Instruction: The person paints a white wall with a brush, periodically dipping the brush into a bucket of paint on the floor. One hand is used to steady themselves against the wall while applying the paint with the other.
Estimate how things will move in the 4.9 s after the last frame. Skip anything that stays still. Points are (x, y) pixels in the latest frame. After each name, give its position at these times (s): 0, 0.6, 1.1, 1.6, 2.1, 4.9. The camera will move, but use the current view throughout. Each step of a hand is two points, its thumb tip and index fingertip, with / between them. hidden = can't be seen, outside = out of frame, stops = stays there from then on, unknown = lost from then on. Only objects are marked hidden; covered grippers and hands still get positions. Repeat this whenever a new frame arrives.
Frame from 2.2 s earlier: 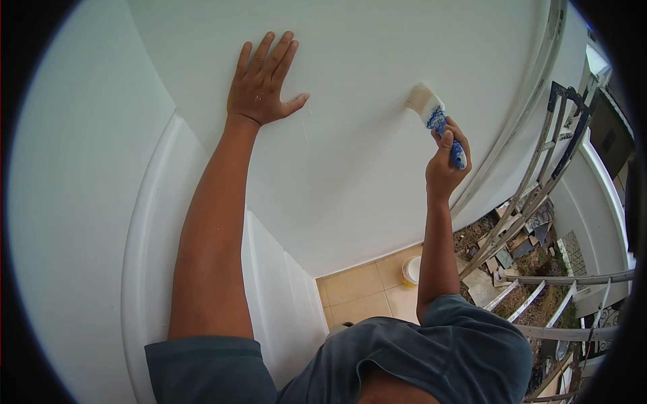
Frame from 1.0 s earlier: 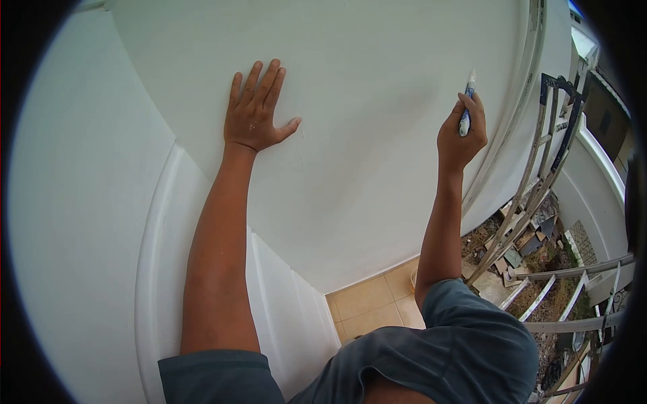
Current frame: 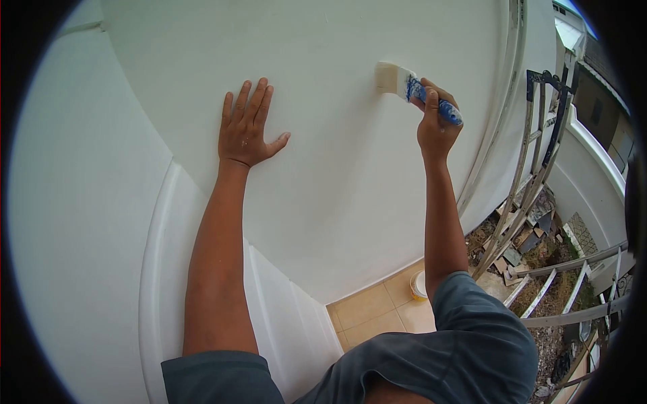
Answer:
paintbrush with blue handle: (414, 89) (455, 113) (358, 58) (339, 105) (419, 165) hidden
right hand: (437, 94)/(427, 91) (466, 104)/(465, 102) (373, 64)/(365, 58) (357, 109)/(350, 103) (445, 166)/(433, 163) unknown

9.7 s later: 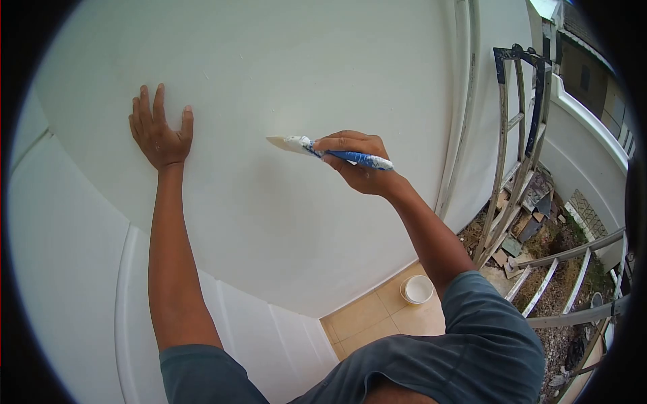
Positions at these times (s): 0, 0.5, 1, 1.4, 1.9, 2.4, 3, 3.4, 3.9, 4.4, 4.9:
paintbrush with blue handle: (319, 149) (306, 175) (327, 161) (434, 131) (461, 131) (428, 110) (406, 87) (274, 181) (312, 100) (413, 22) outside
left hand: (185, 105)/(163, 83) (186, 106)/(164, 85) (185, 105)/(164, 87) (185, 106)/(163, 88) (184, 105)/(163, 87) (184, 105)/(162, 88) (182, 106)/(160, 89) (183, 107)/(161, 90) (180, 107)/(157, 91) (176, 110)/(155, 93) (171, 113)/(153, 96)
right hand: (323, 156)/(317, 148) (315, 170)/(309, 163) (328, 171)/(322, 163) (423, 128)/(424, 121) (457, 127)/(458, 121) (431, 111)/(429, 107) (409, 91)/(408, 84) (281, 193)/(271, 187) (310, 111)/(303, 104) (409, 17)/(407, 11) outside

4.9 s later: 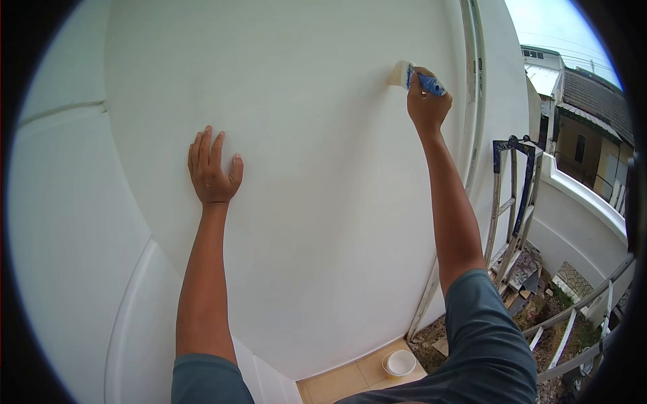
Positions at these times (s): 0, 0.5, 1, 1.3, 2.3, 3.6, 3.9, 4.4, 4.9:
paintbrush with blue handle: (416, 78) (323, 95) (273, 164) (430, 87) (378, 391) (185, 141) (247, 54) (193, 52) (198, 62)
left hand: (232, 154)/(221, 132) (233, 153)/(223, 133) (229, 154)/(219, 135) (227, 154)/(217, 136) (245, 197)/(230, 169) (226, 193)/(198, 179) stops
right hand: (414, 75)/(413, 70) (329, 98)/(325, 90) (279, 159)/(272, 152) (422, 89)/(421, 82) (375, 391)/(377, 388) (186, 130)/(184, 130) (252, 63)/(237, 50) (197, 61)/(181, 53) (197, 69)/(187, 56)

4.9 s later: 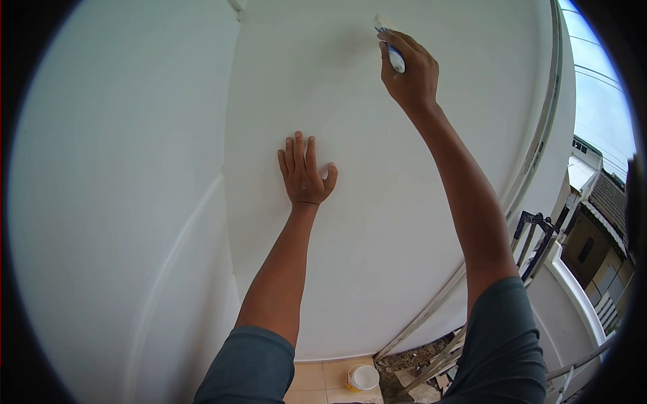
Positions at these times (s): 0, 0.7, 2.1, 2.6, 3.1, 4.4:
paintbrush with blue handle: (388, 43) (419, 298) hidden (375, 378) (387, 378) (380, 68)
right hand: (383, 48)/(382, 32) (435, 294)/(429, 292) unknown

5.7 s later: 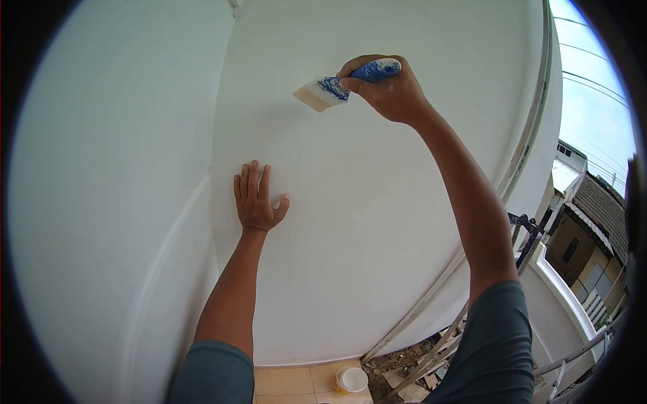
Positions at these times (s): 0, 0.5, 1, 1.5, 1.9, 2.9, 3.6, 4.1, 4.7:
paintbrush with blue handle: (340, 86) (329, 133) (346, 100) (359, 29) (370, 26) (347, 72) (325, 119) (326, 118) (385, 393)
right hand: (345, 80)/(346, 76) (335, 137)/(330, 132) (350, 115)/(346, 113) (356, 45)/(350, 41) (370, 25)/(368, 22) (349, 90)/(341, 85) (334, 132)/(322, 124) (333, 132)/(323, 126) (397, 393)/(394, 393)

